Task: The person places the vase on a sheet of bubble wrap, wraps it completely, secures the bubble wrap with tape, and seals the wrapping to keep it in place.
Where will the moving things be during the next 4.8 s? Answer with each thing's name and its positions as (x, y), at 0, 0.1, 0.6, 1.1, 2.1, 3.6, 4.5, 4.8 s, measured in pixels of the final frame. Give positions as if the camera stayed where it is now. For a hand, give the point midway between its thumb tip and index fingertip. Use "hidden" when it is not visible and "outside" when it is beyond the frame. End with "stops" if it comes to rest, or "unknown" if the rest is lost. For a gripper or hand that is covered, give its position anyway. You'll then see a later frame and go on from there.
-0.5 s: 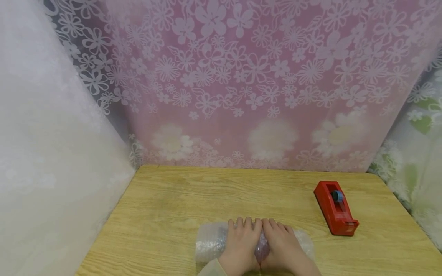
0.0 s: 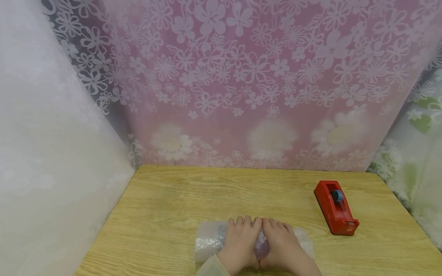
vase rolled in bubble wrap: (254, 243) (254, 243) (254, 243) (254, 243) (254, 244) (255, 252) stops
left hand: (264, 245) (264, 245) (265, 244) (265, 244) (262, 241) (268, 254) stops

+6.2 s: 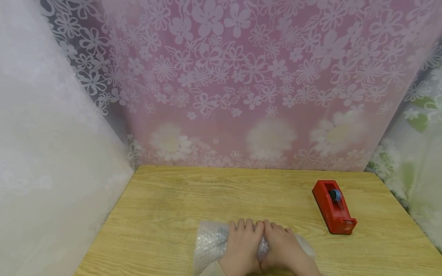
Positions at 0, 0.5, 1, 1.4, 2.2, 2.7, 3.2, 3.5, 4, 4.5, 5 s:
left hand: (266, 246) (266, 246) (264, 245) (264, 245) (264, 242) (262, 233) (262, 231) (263, 232) (262, 234) (264, 234) (266, 246)

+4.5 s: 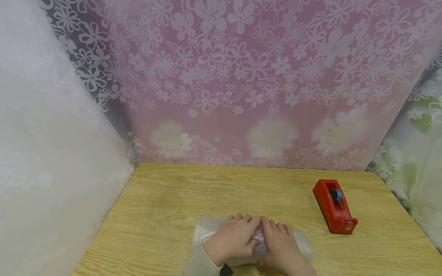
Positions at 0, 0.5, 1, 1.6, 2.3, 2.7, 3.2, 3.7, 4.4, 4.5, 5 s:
left hand: (265, 233) (267, 246) (266, 249) (265, 246) (264, 242) (263, 243) (264, 247) (264, 247) (263, 245) stops

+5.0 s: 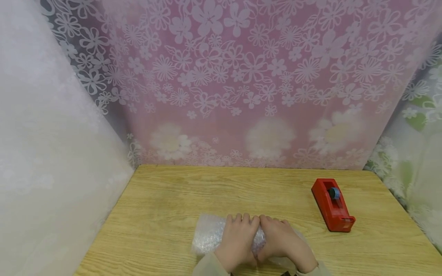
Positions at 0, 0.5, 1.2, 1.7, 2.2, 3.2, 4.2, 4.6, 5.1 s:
vase rolled in bubble wrap: (251, 238) (252, 240) (253, 238) (254, 235) (252, 231) (247, 219) stops
piece of clear tape: hidden hidden hidden hidden hidden hidden (343, 210) (344, 214) (347, 220)
left hand: (261, 242) (263, 244) (262, 241) (260, 236) (261, 235) (256, 220) stops
right hand: (260, 241) (261, 241) (261, 241) (263, 238) (262, 233) (351, 203) (350, 213) (352, 214) (356, 217)

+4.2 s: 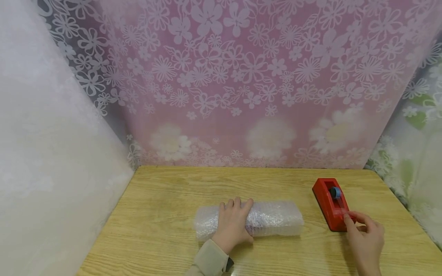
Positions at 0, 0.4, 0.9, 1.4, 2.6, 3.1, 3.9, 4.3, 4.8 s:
piece of clear tape: (345, 210) (345, 214) (349, 220) (348, 219) (348, 220) (348, 220) (348, 222) (348, 222) (344, 230)
right hand: (352, 213) (353, 214) (357, 217) (351, 216) (351, 217) (351, 217) (350, 220) (350, 220) (349, 226)

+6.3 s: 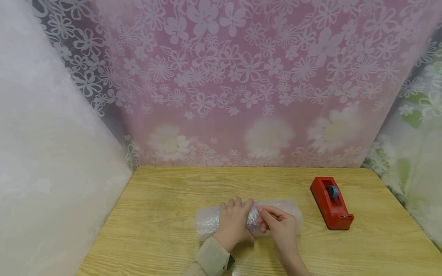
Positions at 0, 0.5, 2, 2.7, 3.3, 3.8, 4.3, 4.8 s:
piece of clear tape: (258, 210) (253, 217) (255, 220) (251, 223) (254, 220) hidden hidden hidden
right hand: (263, 208) (257, 214) (263, 225) (260, 232) (257, 220) (254, 222) (259, 216) (266, 213)

